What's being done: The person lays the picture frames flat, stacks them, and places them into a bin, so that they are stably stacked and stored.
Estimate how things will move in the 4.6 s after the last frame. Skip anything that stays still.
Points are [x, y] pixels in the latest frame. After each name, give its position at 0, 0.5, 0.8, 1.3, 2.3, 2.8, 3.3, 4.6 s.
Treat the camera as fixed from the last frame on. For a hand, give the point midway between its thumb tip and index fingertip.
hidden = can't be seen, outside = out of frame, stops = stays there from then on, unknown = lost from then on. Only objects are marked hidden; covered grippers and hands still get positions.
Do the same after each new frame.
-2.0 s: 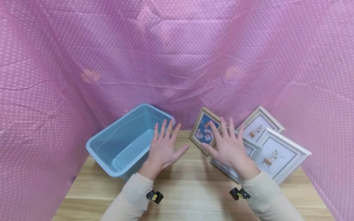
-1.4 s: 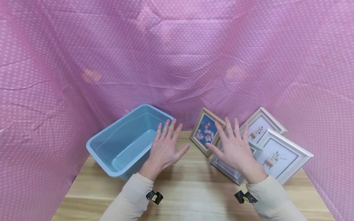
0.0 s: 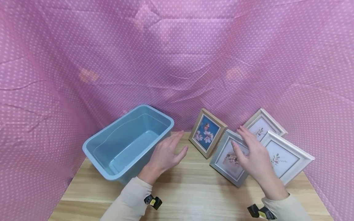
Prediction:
left hand: [182, 140] [184, 144] [186, 146] [192, 153] [203, 159] [206, 159] [208, 160] [210, 159]
right hand: [231, 136] [243, 138] [247, 140] [255, 145] [260, 151] [258, 153] stops

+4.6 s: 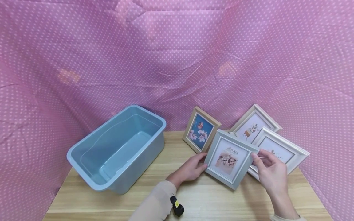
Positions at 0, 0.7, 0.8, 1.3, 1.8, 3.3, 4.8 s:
left hand: [205, 159] [206, 158] [206, 158] [206, 159] [201, 164] [190, 169] [170, 165]
right hand: [251, 152] [246, 153] [246, 153] [246, 153] [247, 153] [244, 150] [231, 161]

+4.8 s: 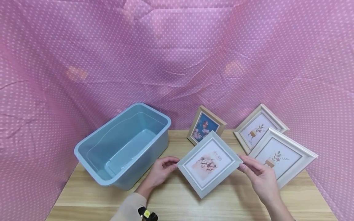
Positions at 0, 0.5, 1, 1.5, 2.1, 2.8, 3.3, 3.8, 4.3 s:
right hand: [236, 161] [232, 171] [230, 179] [228, 182] [226, 186] [223, 192] stops

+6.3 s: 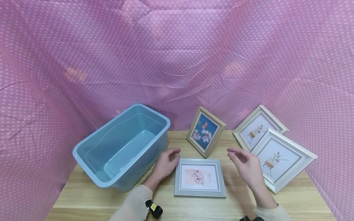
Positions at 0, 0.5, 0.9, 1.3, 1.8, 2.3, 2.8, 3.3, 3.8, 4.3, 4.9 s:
left hand: [176, 152] [178, 149] [181, 147] [182, 146] [184, 144] [183, 144] [182, 142] [182, 142] [182, 141] [184, 141] [185, 143]
right hand: [225, 152] [226, 143] [226, 137] [225, 132] [223, 128] [220, 126] [220, 126] [222, 124] [227, 121] [229, 121] [230, 122]

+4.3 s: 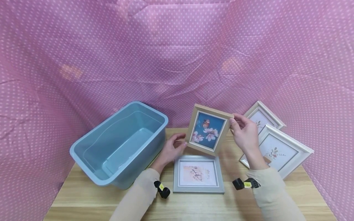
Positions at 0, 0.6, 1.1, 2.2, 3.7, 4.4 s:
left hand: [182, 138] [184, 140] [185, 142] [182, 156] [171, 153] [165, 147]
right hand: [227, 117] [228, 119] [224, 120] [224, 121] [227, 129] [228, 140]

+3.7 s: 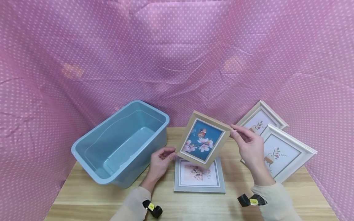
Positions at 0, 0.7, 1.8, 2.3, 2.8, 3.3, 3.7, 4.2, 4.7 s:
left hand: [172, 152] [166, 147] [169, 144] [170, 143] [171, 143] [171, 147] [171, 150] [172, 153] [172, 155]
right hand: [228, 129] [230, 140] [231, 154] [228, 163] [226, 169] [223, 176] [222, 180] [222, 185] [221, 186]

